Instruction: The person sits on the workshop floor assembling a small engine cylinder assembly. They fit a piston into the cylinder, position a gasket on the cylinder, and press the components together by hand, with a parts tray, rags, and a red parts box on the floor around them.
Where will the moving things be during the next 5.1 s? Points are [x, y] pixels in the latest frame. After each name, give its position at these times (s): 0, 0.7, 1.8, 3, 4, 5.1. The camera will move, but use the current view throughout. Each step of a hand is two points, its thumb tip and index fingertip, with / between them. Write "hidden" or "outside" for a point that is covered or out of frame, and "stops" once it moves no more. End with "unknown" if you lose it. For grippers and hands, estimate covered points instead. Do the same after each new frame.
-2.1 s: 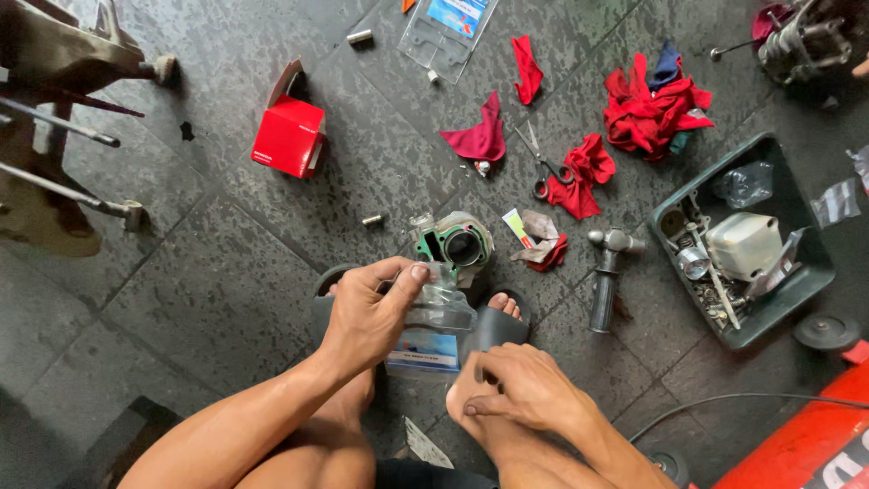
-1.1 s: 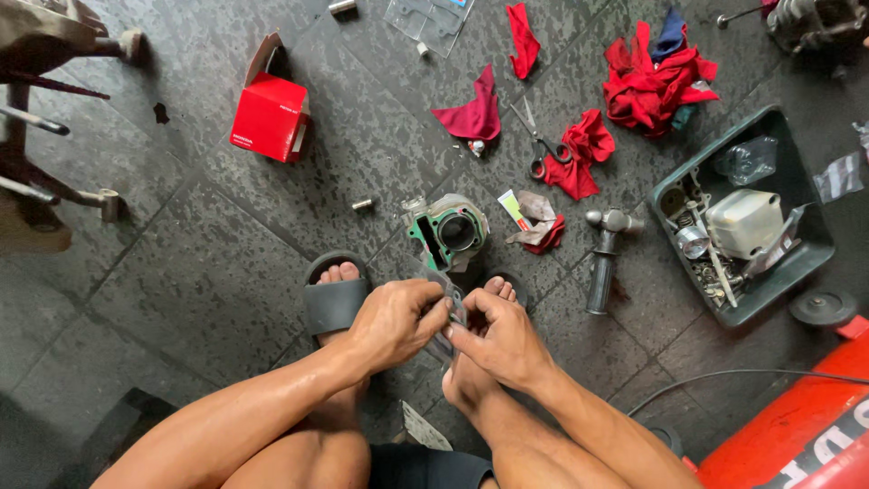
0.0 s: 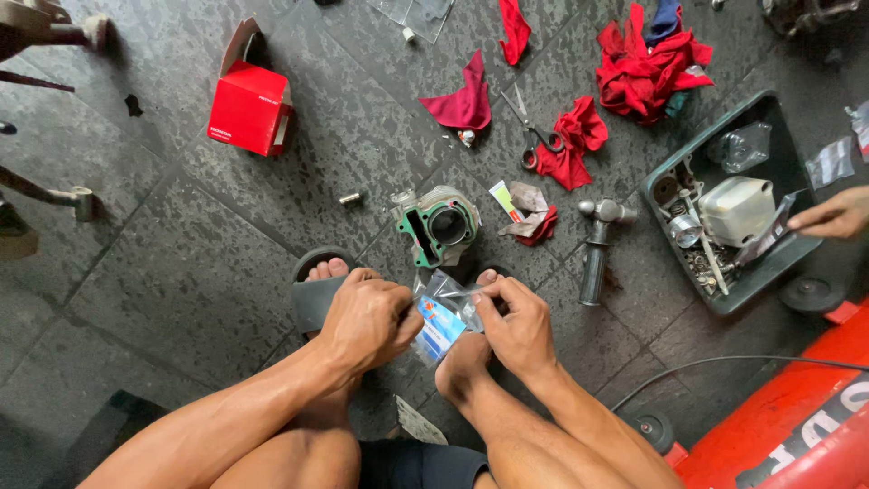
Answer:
clear plastic packet with blue label: [443, 318] [422, 269] [399, 193] [344, 44] stops
gray cylinder gasket: [445, 323] [448, 274] [492, 163] hidden [439, 209] [444, 220]
small crumpled sealant tube: [467, 137] [467, 137] [467, 137] [465, 138] [449, 236] [449, 246]
left hand: [418, 316]/[398, 319] [385, 282]/[362, 205] [366, 118]/[375, 137] [338, 223]/[312, 177] [441, 242]/[442, 239] [448, 253]/[449, 255]
right hand: [475, 299]/[479, 297] [478, 290]/[474, 290] [534, 198]/[543, 191] [444, 126]/[459, 116] [456, 251]/[453, 240] [458, 269]/[459, 245]

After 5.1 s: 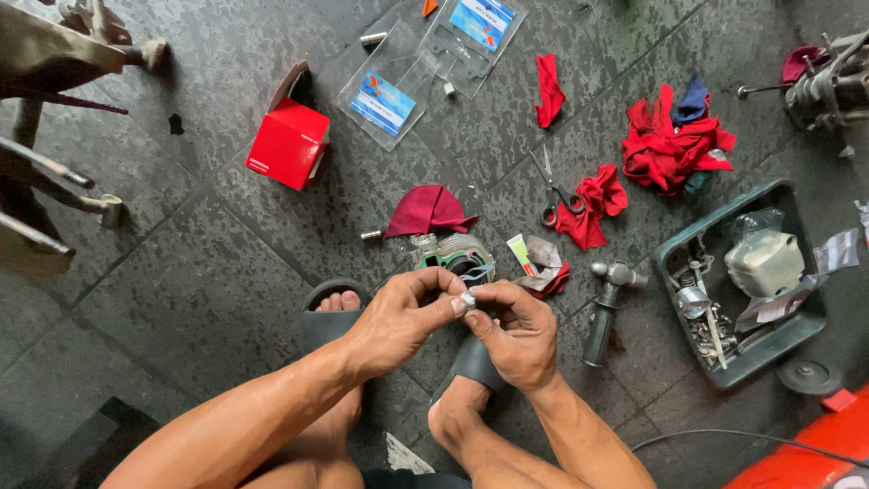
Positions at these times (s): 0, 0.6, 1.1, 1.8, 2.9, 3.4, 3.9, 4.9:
gray cylinder gasket: [462, 269] [467, 284] [448, 270] [457, 269] [421, 251] [421, 255] [424, 254] [399, 234]
small crumpled sealant tube: [467, 300] [465, 305] [535, 244] [522, 177] stops
left hand: [463, 303]/[463, 304] [460, 304]/[465, 308] [413, 273]/[419, 265] [419, 270]/[417, 256] [438, 283]/[453, 227] [410, 270]/[476, 251] [396, 241]/[474, 247] [382, 236]/[458, 218]
right hand: [470, 318]/[474, 295] [468, 322]/[471, 301] [538, 244]/[567, 225] [508, 280]/[532, 227] [527, 294]/[567, 230] [599, 292]/[701, 225] [481, 343]/[481, 291] [592, 324]/[640, 275]

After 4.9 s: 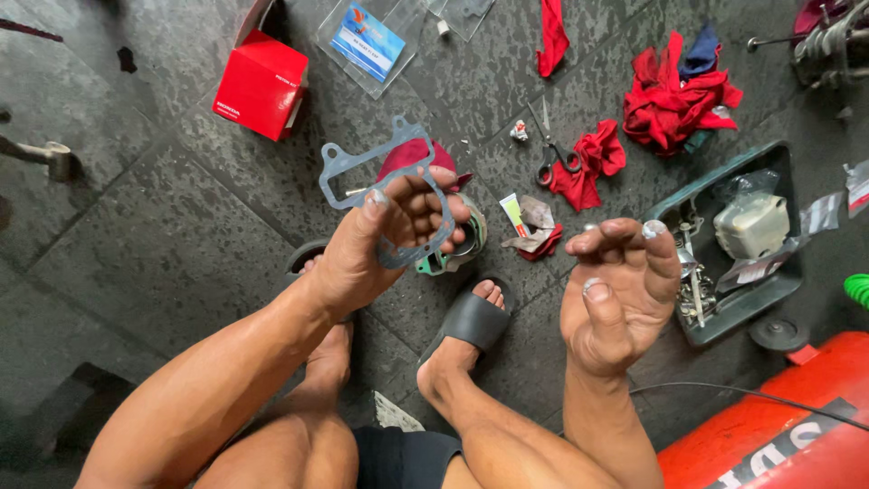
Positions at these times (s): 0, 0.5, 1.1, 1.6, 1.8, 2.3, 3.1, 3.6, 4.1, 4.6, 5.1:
gray cylinder gasket: [390, 193] [420, 209] [428, 211] [426, 206] [426, 207] [427, 210] [427, 227] [442, 258] [431, 302] [424, 287] [429, 288]
left hand: [372, 195]/[452, 177] [394, 200]/[477, 193] [407, 196]/[482, 199] [405, 198]/[480, 193] [409, 197]/[478, 187] [415, 218]/[472, 183] [448, 270]/[465, 175] [443, 246]/[460, 264] [481, 287]/[468, 289] [476, 261]/[475, 263] [477, 252]/[477, 253]
right hand: [589, 288]/[642, 239] [496, 302]/[500, 253] [488, 304]/[484, 257] [477, 317]/[467, 263] [480, 326]/[471, 266] [462, 334]/[449, 273] [495, 257]/[520, 202] [514, 261]/[541, 186] [504, 271]/[530, 193] [506, 299]/[497, 276] [474, 327]/[462, 300]

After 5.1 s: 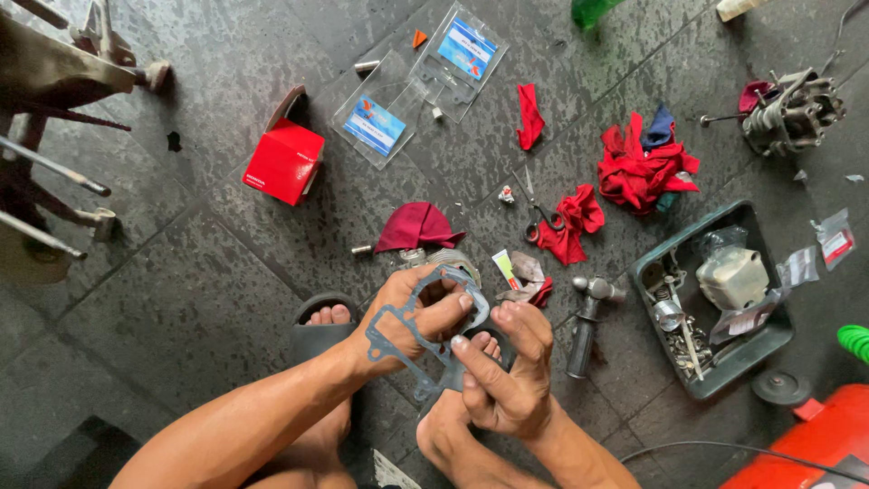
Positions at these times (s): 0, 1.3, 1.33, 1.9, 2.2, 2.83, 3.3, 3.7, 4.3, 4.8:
gray cylinder gasket: [425, 333] [376, 306] [384, 308] [419, 338] [417, 361] [418, 352] [404, 332] [403, 313] [413, 312] [410, 310]
small crumpled sealant tube: [506, 194] [491, 219] [487, 230] [476, 299] [481, 306] [481, 303] [484, 298] [498, 144] stops
left hand: [469, 299]/[469, 300] [410, 271]/[417, 267] [416, 274]/[423, 267] [454, 315]/[462, 299] [455, 332]/[459, 314] [455, 325]/[467, 300] [445, 297]/[458, 291] [440, 275]/[447, 277] [448, 276]/[458, 273] [448, 275]/[456, 276]
right hand: [468, 371]/[456, 344] [479, 204]/[480, 178] [480, 219]/[481, 192] [485, 314]/[487, 295] [490, 315]/[494, 292] [491, 317]/[500, 285] [498, 309]/[501, 295] [507, 307]/[523, 261] [473, 370]/[449, 332] [475, 365]/[454, 340]

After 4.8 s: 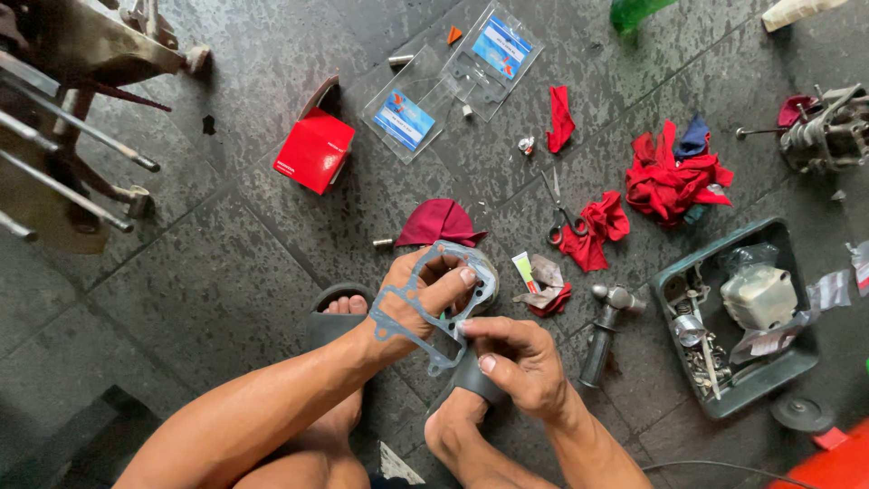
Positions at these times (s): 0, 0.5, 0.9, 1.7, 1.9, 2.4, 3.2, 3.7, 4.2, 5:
gray cylinder gasket: [428, 306] [424, 297] [433, 299] [455, 332] [458, 335] [452, 334] [453, 334] [447, 323] [447, 304] [448, 302]
left hand: [469, 273]/[476, 275] [458, 261]/[466, 261] [454, 272]/[457, 267] [474, 328]/[471, 337] [476, 333]/[473, 337] [470, 330]/[469, 333] [469, 329]/[467, 335] [466, 317]/[467, 320] [464, 291]/[465, 289] [465, 285]/[469, 287]
right hand: [489, 365]/[469, 338] [494, 367]/[479, 346] [484, 334]/[500, 295] [549, 347]/[516, 325] [551, 347]/[505, 340] [563, 338]/[515, 338] [558, 346]/[503, 344] [572, 354]/[512, 333] [551, 384]/[507, 330] [525, 392]/[484, 331]

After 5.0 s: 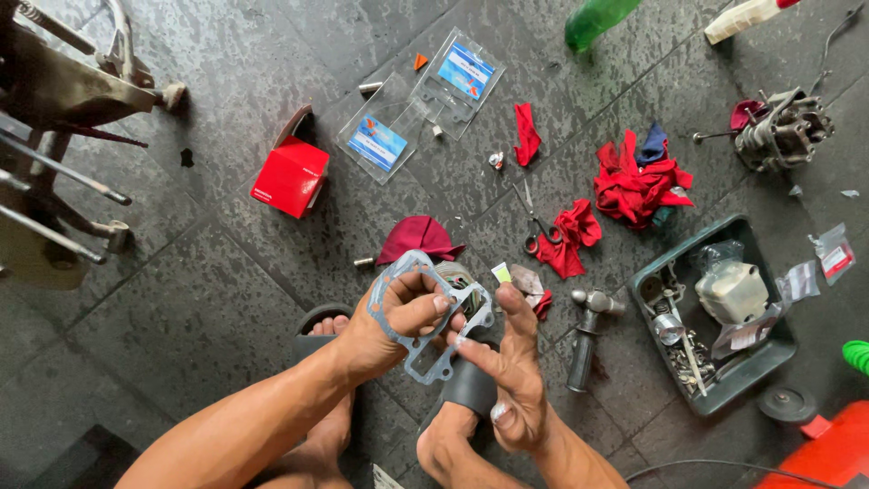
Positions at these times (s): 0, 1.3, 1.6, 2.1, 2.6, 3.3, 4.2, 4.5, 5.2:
gray cylinder gasket: [429, 315] [428, 298] [429, 298] [429, 308] [433, 304] [359, 250] [377, 275] [374, 281] hidden
left hand: [444, 297]/[449, 299] [442, 282]/[444, 284] [442, 282]/[444, 284] [445, 290]/[446, 293] [443, 286]/[448, 290] [434, 309]/[421, 312] [378, 266]/[402, 228] [375, 273]/[402, 231] [368, 270]/[371, 248]
right hand: [506, 397]/[464, 341] [467, 425]/[445, 353] [462, 398]/[458, 333] [491, 366]/[488, 298] [472, 432]/[449, 370] [514, 300]/[520, 272] [512, 309]/[523, 275] [502, 313]/[512, 276] [522, 270]/[532, 244]

